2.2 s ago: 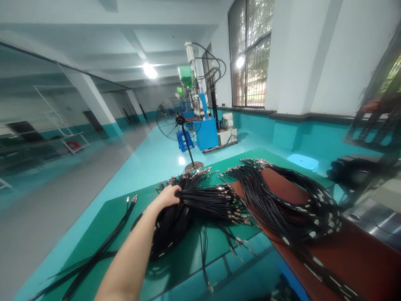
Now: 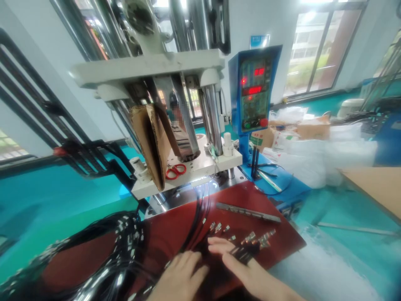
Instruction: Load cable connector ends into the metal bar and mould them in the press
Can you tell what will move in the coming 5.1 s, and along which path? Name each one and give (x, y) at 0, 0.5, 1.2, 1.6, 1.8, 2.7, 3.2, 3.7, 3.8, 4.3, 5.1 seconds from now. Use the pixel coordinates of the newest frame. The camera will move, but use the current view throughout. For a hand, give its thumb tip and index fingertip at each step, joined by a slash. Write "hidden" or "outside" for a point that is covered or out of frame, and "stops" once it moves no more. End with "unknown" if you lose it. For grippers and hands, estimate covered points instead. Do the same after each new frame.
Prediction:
bundle of black cables with metal connectors: (216, 268) (234, 241) (241, 235) (230, 231) (227, 228) (234, 236) (228, 227) (232, 229) (232, 229) (230, 227) (229, 226)
left hand: (196, 293)/(209, 268) (240, 242)/(236, 252) (258, 231)/(253, 234) (246, 224)/(243, 226) (243, 223)/(239, 224) (250, 236)/(250, 237) (242, 218)/(243, 225) (246, 228)/(245, 229) (246, 228)/(245, 229) (246, 227)/(245, 228) (242, 220)/(240, 224)
right hand: (225, 253)/(211, 249) (260, 200)/(251, 195) (243, 206)/(235, 200) (245, 205)/(238, 200) (267, 219)/(258, 214) (252, 217)/(246, 223) (253, 217)/(247, 220) (252, 218)/(246, 214) (252, 218)/(246, 211) (250, 218)/(245, 211) (253, 218)/(248, 211)

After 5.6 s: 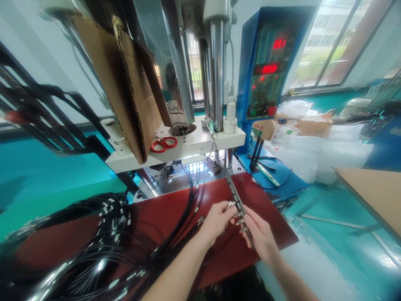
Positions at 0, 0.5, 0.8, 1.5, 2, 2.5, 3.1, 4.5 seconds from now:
bundle of black cables with metal connectors: (221, 216) (220, 215) (220, 217) (213, 213) (211, 211) (208, 211) (207, 210) (204, 209)
long metal connector bar: (239, 206) (241, 205) (239, 206) (238, 207) (234, 206) (235, 205) (233, 205) (230, 206)
left hand: (236, 207)/(235, 214) (236, 206)/(231, 214) (235, 209)/(230, 218) (233, 201)/(230, 210) (231, 202)/(228, 210) (221, 196)/(219, 203) (222, 198)/(218, 200) (218, 196)/(216, 198)

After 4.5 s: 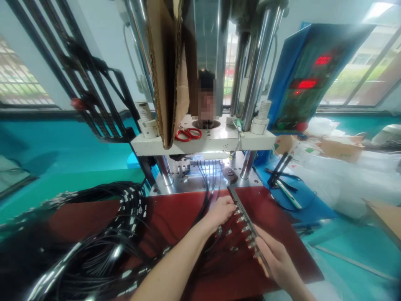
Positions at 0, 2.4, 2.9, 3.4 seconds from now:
bundle of black cables with metal connectors: (219, 217) hidden hidden (224, 243)
long metal connector bar: (207, 162) (209, 161) (231, 178) (261, 197)
small bunch of black cables with moulded ends: (207, 201) (222, 196) (251, 215) (264, 259)
left hand: (235, 207)/(233, 209) (222, 193)/(233, 193) (257, 200)/(259, 211) (280, 262)/(276, 276)
right hand: (256, 237)/(248, 223) (230, 151)/(226, 155) (262, 171)/(260, 174) (297, 199)/(294, 200)

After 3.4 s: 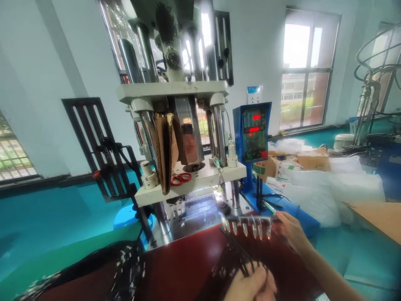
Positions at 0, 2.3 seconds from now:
bundle of black cables with metal connectors: (221, 268) outside
long metal connector bar: (249, 220) (258, 236)
small bunch of black cables with moulded ends: (243, 259) outside
left hand: (261, 265)/(267, 286) outside/(179, 281)
right hand: (275, 213)/(275, 215) (267, 280)/(258, 266)

